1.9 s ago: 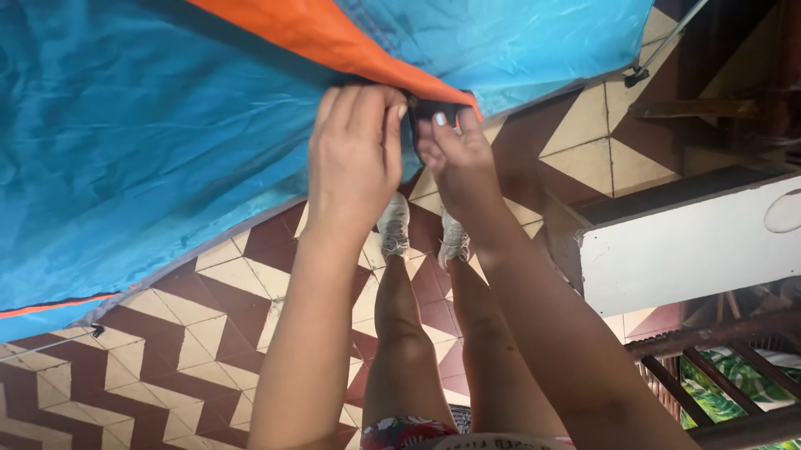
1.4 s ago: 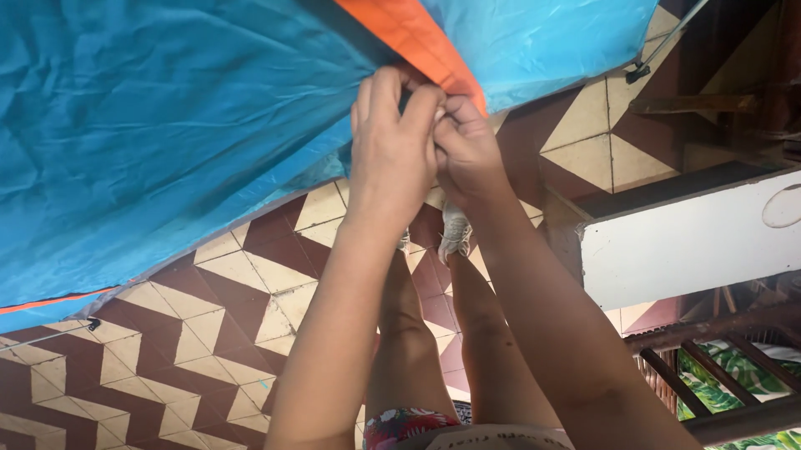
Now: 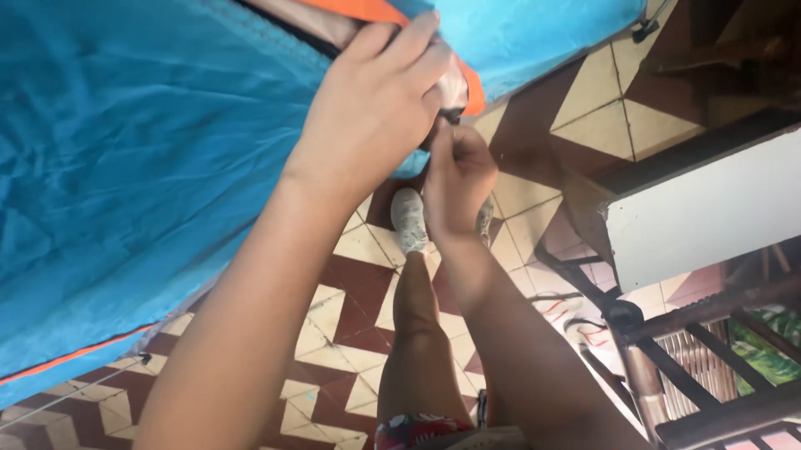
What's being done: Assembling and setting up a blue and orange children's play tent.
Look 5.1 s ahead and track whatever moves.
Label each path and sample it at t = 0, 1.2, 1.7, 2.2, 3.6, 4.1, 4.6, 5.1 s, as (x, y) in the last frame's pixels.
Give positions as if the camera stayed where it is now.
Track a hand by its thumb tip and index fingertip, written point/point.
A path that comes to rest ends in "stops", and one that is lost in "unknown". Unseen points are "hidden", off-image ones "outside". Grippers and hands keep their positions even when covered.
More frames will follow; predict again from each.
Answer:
blue and orange play tent: (188, 125) (305, 98) (326, 86) (325, 84) (345, 111) (355, 110) (5, 21) (5, 21)
left hand: (421, 105)/(421, 91) (463, 114)/(471, 89) (457, 92)/(475, 73) (430, 74)/(438, 67) (470, 120)/(464, 112) (478, 127)/(461, 117) (478, 169)/(468, 159) (377, 303)/(369, 290)
right hand: (441, 128)/(429, 141) (485, 115)/(483, 124) (480, 87)/(474, 93) (499, 75)/(495, 66) (493, 121)/(505, 124) (492, 133)/(499, 132) (492, 177)/(495, 146) (443, 274)/(430, 246)

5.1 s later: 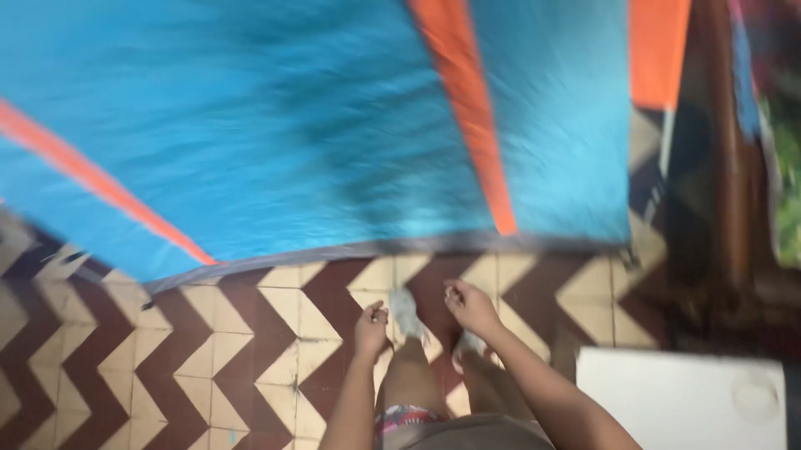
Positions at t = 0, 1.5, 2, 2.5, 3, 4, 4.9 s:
left hand: (384, 312)/(381, 305) outside outside outside outside outside outside
right hand: (445, 299)/(446, 280) outside outside outside outside outside outside

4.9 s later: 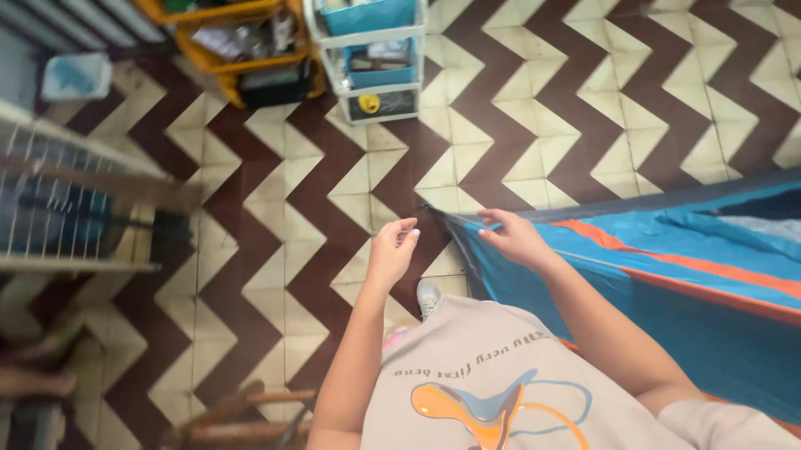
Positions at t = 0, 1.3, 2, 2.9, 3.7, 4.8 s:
blue and orange play tent: (676, 288) (676, 288) (676, 288) outside outside outside
left hand: (416, 229)/(415, 218) outside outside outside outside outside
right hand: (482, 232)/(481, 210) (633, 69)/(646, 78) outside outside outside outside

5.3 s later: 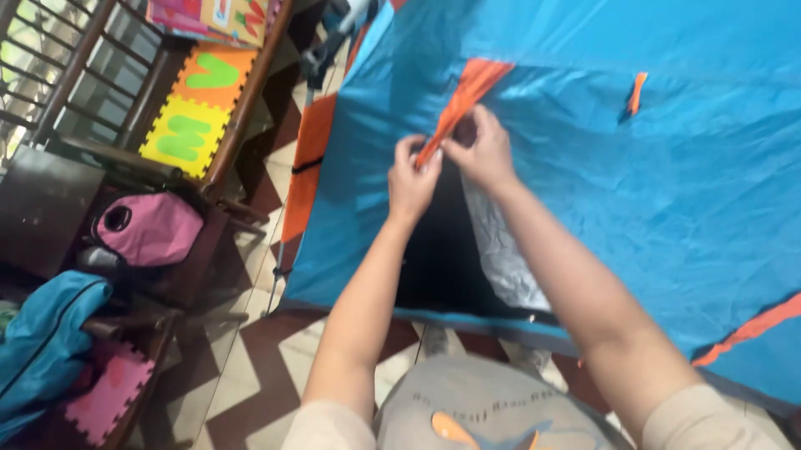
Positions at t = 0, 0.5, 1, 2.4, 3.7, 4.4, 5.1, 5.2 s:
blue and orange play tent: (563, 181) (546, 195) (529, 236) (441, 264) (419, 277) (421, 277) stops
left hand: (430, 150)/(422, 139) (434, 154)/(424, 147) (437, 193)/(428, 179) (368, 319)/(367, 313) (392, 323)/(398, 323) (415, 317)/(408, 310) (431, 324)/(430, 318) (423, 324)/(427, 317)
right hand: (443, 139)/(464, 122) (457, 125)/(460, 114) (470, 168)/(458, 166) (409, 304)/(411, 304) (413, 302)/(403, 297) (409, 298)/(408, 299) (412, 291)/(409, 287) (412, 291)/(408, 288)

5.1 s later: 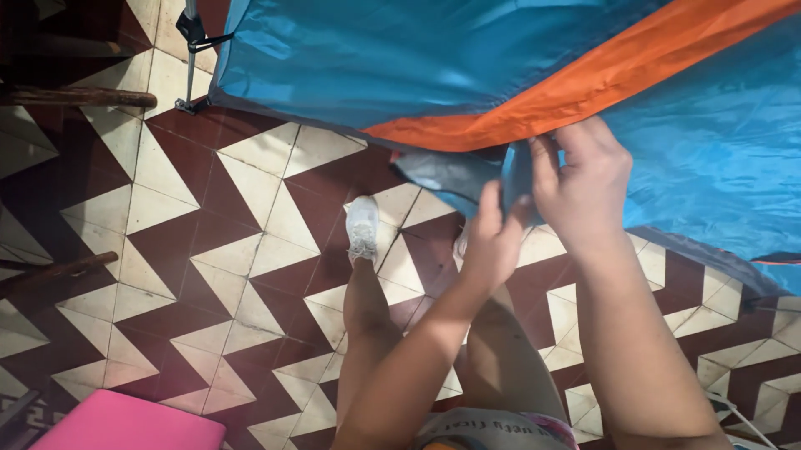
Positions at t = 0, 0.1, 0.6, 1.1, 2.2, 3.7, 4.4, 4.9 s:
blue and orange play tent: (532, 87) (531, 88) (518, 89) (484, 98) (467, 96) (505, 61) stops
left hand: (526, 199)/(517, 180) (509, 194)/(509, 178) (446, 182)/(403, 141) (385, 173)/(372, 125) (380, 126)/(371, 112) (383, 261)/(385, 244) (562, 314)/(570, 301) (713, 361)/(722, 342)
right hand: (537, 133)/(536, 122) (536, 132)/(534, 124) (463, 159)/(466, 164) (399, 157)/(397, 153) (388, 140)/(387, 128) (411, 230)/(408, 216) (547, 321)/(545, 304) (715, 404)/(711, 388)

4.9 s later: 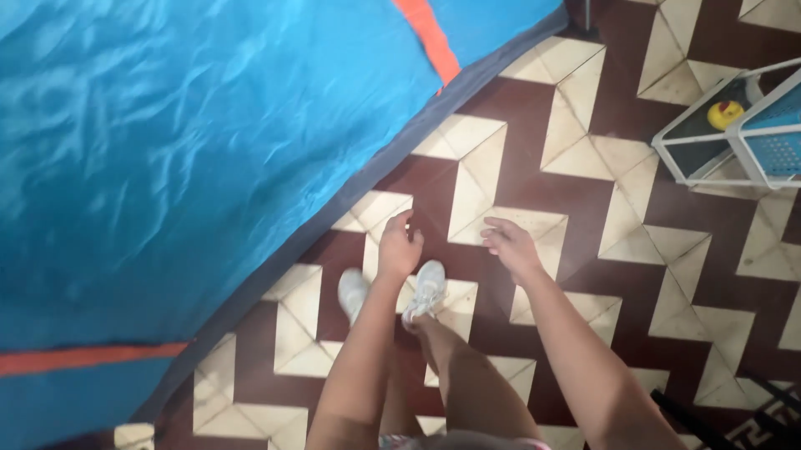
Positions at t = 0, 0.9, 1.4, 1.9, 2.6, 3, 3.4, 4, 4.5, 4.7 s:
blue and orange play tent: (188, 150) (309, 98) (356, 88) (372, 95) (381, 81) (372, 92) (375, 96) (370, 100) (290, 13) (290, 13)
left hand: (417, 232)/(409, 210) (382, 105)/(387, 111) (445, 105)/(444, 103) (457, 98)/(457, 100) (472, 87)/(469, 93) (465, 101)/(453, 104) (463, 106)/(439, 101) (459, 102)/(453, 110) (472, 41)/(466, 14) (443, 1)/outside
right hand: (489, 236)/(485, 222) (453, 90)/(447, 94) (473, 85)/(469, 85) (496, 148)/(493, 147) (492, 96)/(487, 97) (491, 91)/(484, 92) (496, 93)/(490, 94) (495, 95)/(489, 97) (469, 66)/(458, 65) (447, 37)/(432, 37)

